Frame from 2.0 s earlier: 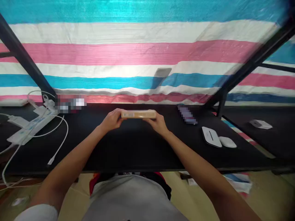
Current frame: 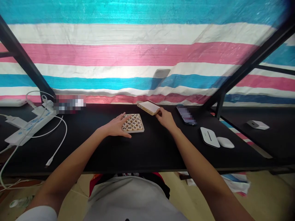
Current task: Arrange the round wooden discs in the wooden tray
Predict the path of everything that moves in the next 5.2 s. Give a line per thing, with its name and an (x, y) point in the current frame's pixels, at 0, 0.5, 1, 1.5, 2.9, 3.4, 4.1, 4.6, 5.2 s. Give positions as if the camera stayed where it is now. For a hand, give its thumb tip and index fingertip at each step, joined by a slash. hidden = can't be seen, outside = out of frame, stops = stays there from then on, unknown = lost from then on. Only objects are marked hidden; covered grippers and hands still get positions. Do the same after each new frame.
square wooden tray of discs: (132, 123) (131, 120) (128, 114) (132, 114) (131, 114) (132, 114) (132, 122) (134, 131) (133, 132)
box lid with white interior: (148, 108) (152, 114) (152, 112) stops
left hand: (129, 137)/(130, 115) (130, 129)/(128, 112) (126, 121)/(121, 110) (126, 120)/(124, 113) (126, 119)/(124, 117) (126, 120)/(123, 120) (123, 116)/(124, 112) (127, 123)/(127, 121) (123, 126)/(127, 122)
right hand: (157, 115)/(156, 112) (161, 113)/(159, 110) (149, 119)/(143, 118) (148, 119)/(141, 117) (141, 121)/(138, 118) (141, 122)/(138, 117) (143, 121)/(138, 117) (142, 122)/(137, 119) (141, 121)/(139, 122)

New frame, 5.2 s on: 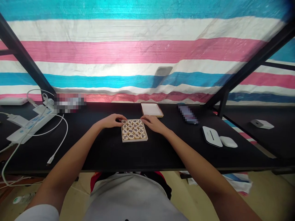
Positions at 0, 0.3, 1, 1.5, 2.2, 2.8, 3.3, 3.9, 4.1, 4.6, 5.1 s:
round wooden disc: (124, 122) (125, 118) (122, 115) (124, 113) stops
round wooden disc: hidden hidden hidden hidden (129, 122) (119, 117) (122, 115) stops
round wooden disc: hidden hidden hidden hidden hidden hidden hidden hidden (125, 126) (122, 119) (118, 117)
left hand: (124, 124)/(128, 121) (126, 121)/(126, 119) (122, 116)/(121, 116) (129, 123)/(133, 123) (130, 124)/(131, 123) (121, 117)/(120, 118) (122, 117)/(122, 116) (127, 127)/(129, 124) (126, 128)/(126, 126) (123, 122)/(123, 119) (121, 117)/(121, 115)

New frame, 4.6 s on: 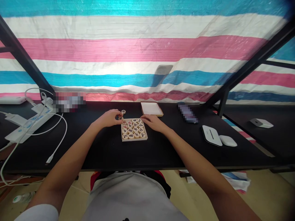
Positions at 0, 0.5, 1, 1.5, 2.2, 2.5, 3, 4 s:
round wooden disc: hidden hidden hidden hidden (129, 122) (115, 123) (117, 117) hidden
left hand: (123, 121)/(122, 119) (120, 116)/(121, 115) (130, 120)/(131, 122) (127, 125)/(131, 124) (130, 124)/(132, 122) (117, 125)/(115, 123) (120, 119)/(119, 119) (130, 126)/(128, 122)

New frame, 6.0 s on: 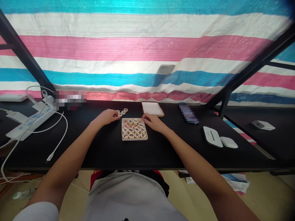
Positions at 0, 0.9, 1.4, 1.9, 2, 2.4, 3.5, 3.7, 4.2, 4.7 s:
round wooden disc: (118, 116) (120, 112) (122, 110) stops
round wooden disc: hidden (129, 124) (118, 120) (120, 117) hidden hidden (122, 113) stops
round wooden disc: hidden hidden hidden hidden hidden (125, 126) (119, 117) stops
left hand: (120, 118)/(116, 119) (132, 124)/(130, 123) (120, 123)/(115, 122) (125, 119)/(122, 120) (127, 124)/(124, 124) (125, 129)/(126, 127) (119, 118)/(115, 120) (120, 117)/(116, 118) (126, 132)/(127, 130) (126, 136)/(126, 132)

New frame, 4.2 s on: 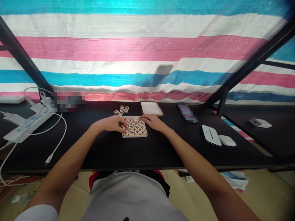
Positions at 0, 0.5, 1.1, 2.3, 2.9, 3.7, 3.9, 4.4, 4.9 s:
round wooden disc: hidden (125, 131) (113, 117) (116, 117) (116, 116) (117, 114) (117, 114) hidden hidden
round wooden disc: hidden hidden hidden hidden hidden hidden (128, 126) (123, 120) (117, 117)
left hand: (126, 132)/(126, 130) (126, 136)/(126, 132) (115, 119)/(112, 118) (120, 120)/(118, 121) (128, 131)/(127, 129) (130, 131)/(134, 126) (129, 129)/(133, 127) (124, 123)/(123, 122) (119, 120)/(115, 119)

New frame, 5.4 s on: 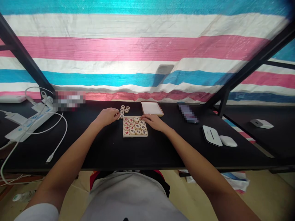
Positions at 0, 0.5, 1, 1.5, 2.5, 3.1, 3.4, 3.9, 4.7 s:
round wooden disc: hidden hidden (131, 121) (125, 120) (113, 115) (114, 114) (114, 113) (114, 113) hidden
round wooden disc: hidden hidden hidden hidden hidden hidden hidden (133, 124) (115, 115)
left hand: (120, 115)/(117, 117) (131, 123)/(134, 119) (133, 123)/(135, 121) (128, 119)/(128, 116) (117, 119)/(113, 116) (121, 117)/(122, 115) (134, 128)/(139, 128) (133, 126)/(134, 127) (117, 115)/(115, 114)

